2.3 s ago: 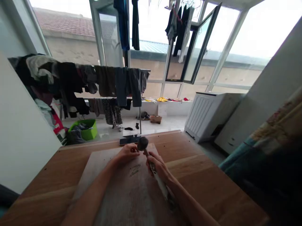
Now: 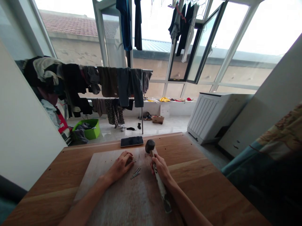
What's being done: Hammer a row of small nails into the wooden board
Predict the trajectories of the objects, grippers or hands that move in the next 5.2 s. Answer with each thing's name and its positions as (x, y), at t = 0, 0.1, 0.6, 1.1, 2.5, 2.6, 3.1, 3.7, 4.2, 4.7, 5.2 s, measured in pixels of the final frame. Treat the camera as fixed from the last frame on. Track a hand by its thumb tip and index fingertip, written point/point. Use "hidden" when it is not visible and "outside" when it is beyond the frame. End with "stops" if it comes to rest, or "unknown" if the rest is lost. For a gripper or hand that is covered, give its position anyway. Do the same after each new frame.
rubber mallet: (157, 173) (157, 173) (156, 173) (155, 174) (159, 174) (158, 172) (152, 169) (141, 180) (152, 175) stops
small metal nail: (133, 161) (133, 161) (133, 160) hidden (135, 156) (134, 156) (133, 155) hidden hidden (133, 156) (133, 156)
small metal nail: hidden hidden hidden hidden hidden hidden hidden hidden hidden (137, 173) (129, 161)
left hand: (133, 162)/(133, 161) (133, 162)/(134, 160) (131, 162)/(135, 161) (125, 163)/(134, 161) (134, 158)/(136, 154) (135, 157)/(136, 154) (133, 156)/(134, 147) (132, 157)/(134, 152) (137, 166)/(137, 164) (135, 175)/(136, 175) (131, 161)/(133, 162)
right hand: (152, 158)/(151, 160) (152, 158)/(151, 161) (151, 158)/(150, 161) (150, 157)/(149, 161) (153, 158)/(151, 156) (152, 157)/(150, 156) (147, 154)/(145, 154) (134, 166)/(134, 166) (148, 158)/(148, 157) stops

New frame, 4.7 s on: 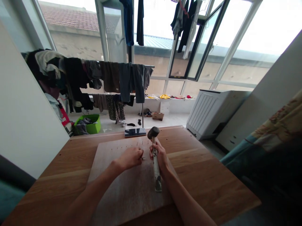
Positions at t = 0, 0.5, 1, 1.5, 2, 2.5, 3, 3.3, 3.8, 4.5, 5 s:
rubber mallet: (156, 158) (156, 158) (155, 159) (153, 159) (145, 162) (143, 162) (143, 164) (143, 163) (152, 159) (151, 160) (149, 161)
small metal nail: (142, 157) (135, 146) (131, 144) stops
small metal nail: hidden hidden hidden hidden hidden hidden hidden hidden (138, 159) (125, 144) (127, 146)
left hand: (139, 160)/(141, 160) (136, 147)/(138, 148) (130, 145)/(131, 146) (131, 145)/(134, 144) (133, 145)/(134, 140) (132, 145)/(133, 141) (132, 145)/(133, 143) (132, 145)/(132, 141) (135, 163)/(135, 162) (122, 146)/(124, 148) (126, 147)/(127, 147)
right hand: (152, 144)/(152, 144) (152, 144)/(152, 144) (151, 144)/(151, 144) (150, 146)/(148, 147) (140, 150)/(137, 147) (138, 151)/(135, 148) (137, 152)/(135, 150) (138, 151)/(136, 151) (148, 145)/(147, 144) (147, 147)/(145, 145) (144, 147)/(143, 147)

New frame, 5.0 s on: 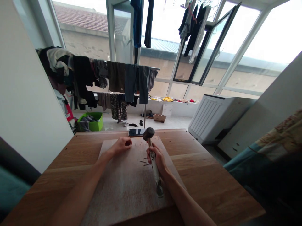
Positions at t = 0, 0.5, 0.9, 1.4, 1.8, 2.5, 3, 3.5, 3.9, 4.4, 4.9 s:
rubber mallet: (154, 161) (141, 163) (141, 163) (159, 155) (157, 156) (149, 160) (137, 164) (157, 155) (157, 155) (152, 159) (148, 161)
small metal nail: hidden hidden hidden (147, 159) (140, 149) (126, 145) stops
small metal nail: hidden hidden hidden hidden hidden hidden hidden (148, 156) (143, 151) (121, 146) (120, 147)
left hand: (130, 146)/(131, 146) (131, 145)/(131, 145) (130, 146)/(131, 146) (143, 163)/(145, 161) (134, 156)/(137, 157) (125, 146)/(126, 144) (125, 147)/(127, 142) (143, 156)/(147, 156) (137, 154)/(142, 155) (121, 145)/(122, 145) (121, 146)/(123, 144)
right hand: (150, 147)/(148, 147) (137, 150)/(134, 148) (137, 151)/(135, 151) (157, 142)/(155, 140) (154, 143)/(152, 141) (144, 146)/(142, 144) (131, 152)/(130, 152) (154, 141)/(151, 140) (154, 141)/(150, 140) (147, 145)/(143, 143) (142, 148)/(139, 145)

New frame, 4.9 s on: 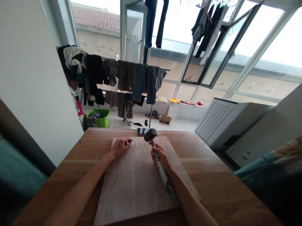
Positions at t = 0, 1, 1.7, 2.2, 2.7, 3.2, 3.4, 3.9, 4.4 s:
rubber mallet: (159, 161) (145, 163) (180, 182) (179, 182) (173, 181) (139, 163) (141, 163) (159, 180) (154, 178)
small metal nail: hidden hidden (164, 166) (126, 141) (127, 144) (124, 145) (124, 145) stops
left hand: (131, 143)/(133, 142) (131, 145)/(133, 141) (163, 169)/(163, 171) (128, 141)/(130, 141) (127, 143)/(127, 141) (124, 145)/(127, 140) (125, 145)/(127, 139) (126, 143)/(125, 137) (110, 200)/(118, 176)
right hand: (154, 147)/(150, 144) (138, 150)/(137, 150) (171, 166)/(169, 165) (169, 166)/(166, 162) (163, 162)/(164, 164) (128, 148)/(129, 150) (130, 149)/(131, 150) (163, 162)/(162, 165) (189, 192)/(183, 179)

